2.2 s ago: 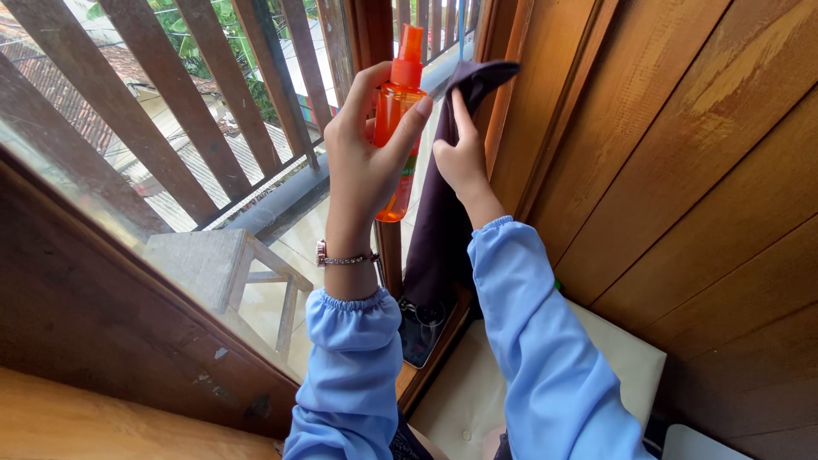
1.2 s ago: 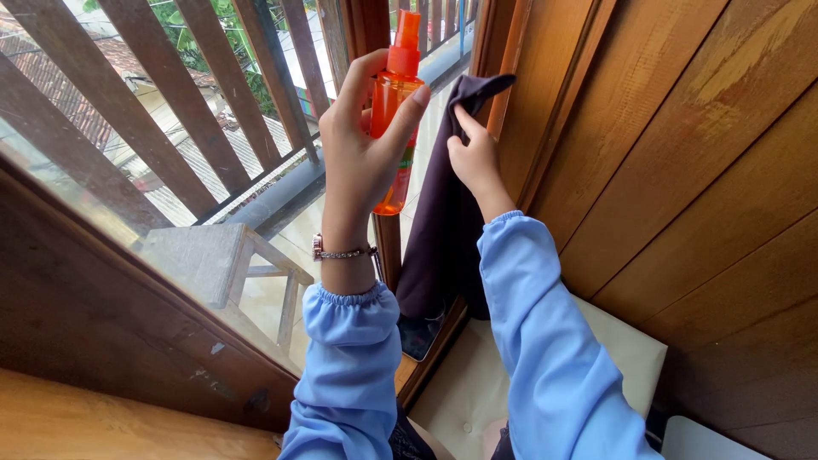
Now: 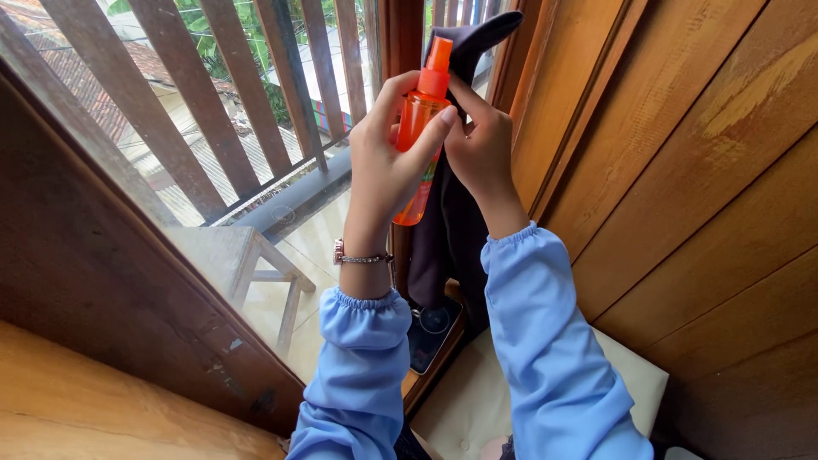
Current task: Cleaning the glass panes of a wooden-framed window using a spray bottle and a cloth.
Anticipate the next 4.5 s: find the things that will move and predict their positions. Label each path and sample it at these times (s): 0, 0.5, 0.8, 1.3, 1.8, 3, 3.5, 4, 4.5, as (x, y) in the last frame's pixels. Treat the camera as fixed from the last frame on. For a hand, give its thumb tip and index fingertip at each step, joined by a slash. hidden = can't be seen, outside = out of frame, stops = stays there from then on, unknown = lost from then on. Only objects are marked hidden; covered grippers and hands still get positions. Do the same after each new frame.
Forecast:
dark purple cloth: (450, 204) (450, 218) (450, 240) (448, 212) (449, 207) (449, 236) (447, 249) stops
right hand: (452, 111)/(444, 65) (469, 137)/(467, 106) (462, 175)/(467, 141) (454, 136)/(457, 94) (452, 120)/(440, 84) (450, 145)/(442, 144) (445, 182)/(442, 188) (451, 183)/(446, 189) (460, 180)/(457, 169)

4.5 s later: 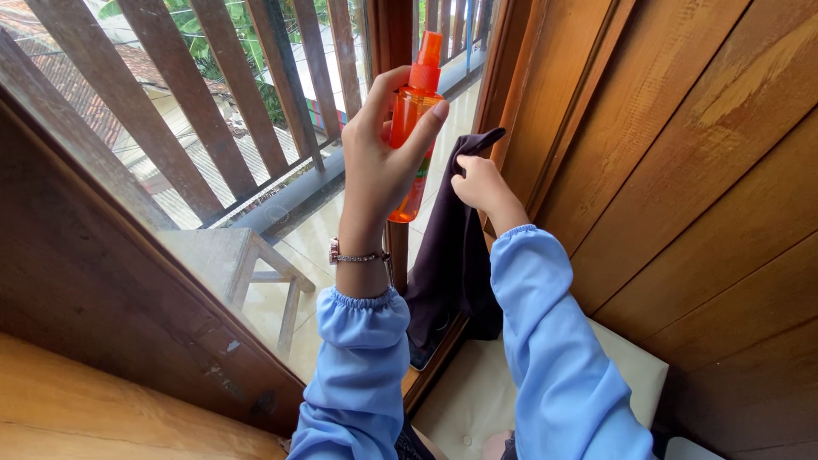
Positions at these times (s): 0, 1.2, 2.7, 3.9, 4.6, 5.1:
dark purple cloth: (451, 243) (451, 208) (450, 232) (458, 238) (446, 208) (453, 225)
right hand: (457, 173)/(453, 161) (454, 122)/(463, 81) (446, 132)/(447, 148) (452, 183)/(457, 155) (427, 127)/(441, 76) (447, 174)/(469, 121)

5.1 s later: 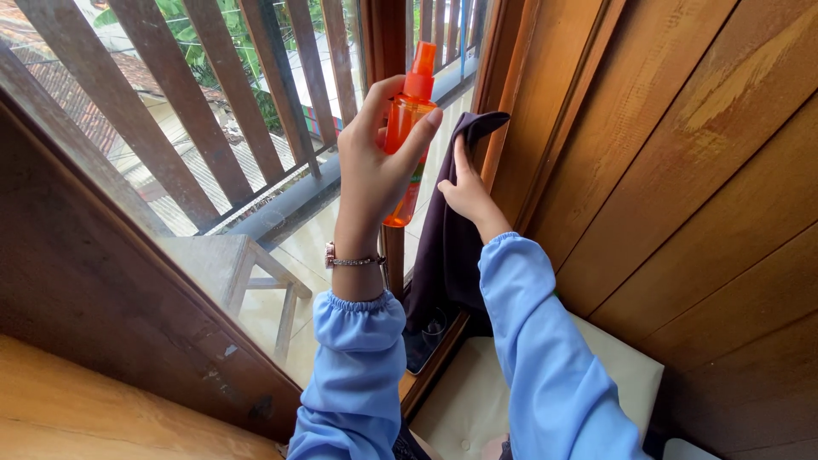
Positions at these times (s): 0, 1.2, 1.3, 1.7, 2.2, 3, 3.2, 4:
orange spray bottle: (406, 137) (416, 137) (417, 137) (417, 141) (413, 140) (459, 169) (475, 171) (439, 145)
dark purple cloth: (446, 230) (450, 223) (450, 226) (448, 211) (448, 201) (450, 258) (453, 264) (453, 249)
left hand: (436, 114)/(409, 83) (448, 115)/(421, 83) (447, 115)/(422, 84) (447, 119)/(422, 87) (444, 120)/(420, 92) (463, 135)/(475, 105) (477, 142)/(485, 89) (464, 121)/(432, 63)
right hand: (440, 180)/(461, 128) (439, 165)/(463, 111) (440, 175)/(464, 124) (428, 142)/(452, 91) (423, 134)/(437, 88) (452, 164)/(453, 135) (485, 148)/(466, 132) (422, 167)/(430, 135)

